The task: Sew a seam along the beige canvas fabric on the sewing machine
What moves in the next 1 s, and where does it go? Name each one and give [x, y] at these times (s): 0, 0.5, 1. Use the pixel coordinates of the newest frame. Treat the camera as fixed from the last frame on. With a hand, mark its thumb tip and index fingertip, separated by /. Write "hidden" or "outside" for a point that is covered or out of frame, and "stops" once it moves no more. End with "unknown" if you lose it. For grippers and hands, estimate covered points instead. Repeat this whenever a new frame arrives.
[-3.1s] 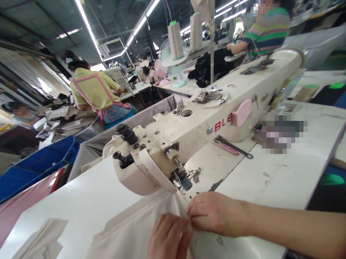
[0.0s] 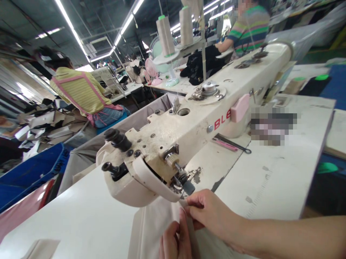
beige canvas fabric piece: [159, 230] [159, 229] [172, 235]

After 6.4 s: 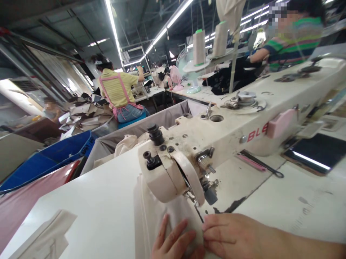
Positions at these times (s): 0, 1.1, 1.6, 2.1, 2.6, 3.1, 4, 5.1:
beige canvas fabric piece: [162, 219] [148, 232] [163, 225] [152, 230] [149, 230] [151, 229] [143, 230] [146, 230]
left hand: [199, 244]/[198, 227] [188, 237]/[187, 247] unknown
right hand: [218, 253]/[199, 257] [235, 252]/[209, 231] [216, 244]/[196, 228] [201, 226]/[211, 234] [203, 242]/[190, 218] [205, 234]/[200, 224] [205, 228]/[193, 219] [209, 231]/[197, 221]

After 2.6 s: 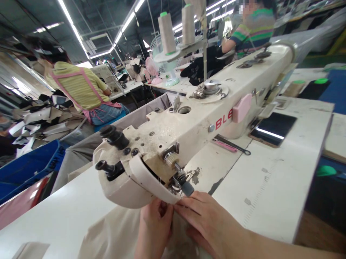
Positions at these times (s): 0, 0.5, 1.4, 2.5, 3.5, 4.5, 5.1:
beige canvas fabric piece: [134, 236] [135, 235] [127, 238] [130, 237] stops
left hand: [172, 202]/[170, 211] [170, 196]/[170, 210] [165, 198]/[164, 207] [173, 212]/[181, 202] [168, 207]/[171, 199] [170, 207]/[173, 205] [168, 205]/[173, 203]
right hand: [188, 229]/[175, 211] [189, 222]/[184, 214] [190, 216]/[178, 211] [193, 218]/[182, 212] [192, 218]/[180, 207] [196, 216]/[182, 206] [196, 216]/[184, 208]

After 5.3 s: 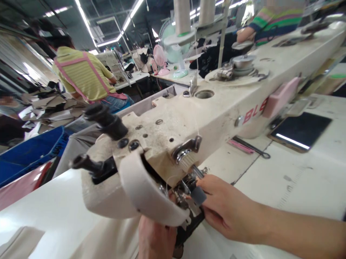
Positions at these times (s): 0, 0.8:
beige canvas fabric piece: [124, 240] [125, 248]
right hand: [207, 210]/[196, 210] [198, 211]/[182, 202]

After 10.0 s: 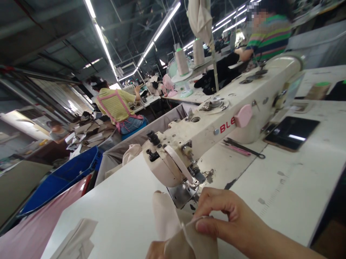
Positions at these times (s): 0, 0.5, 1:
beige canvas fabric piece: [181, 232] [181, 230] [192, 226]

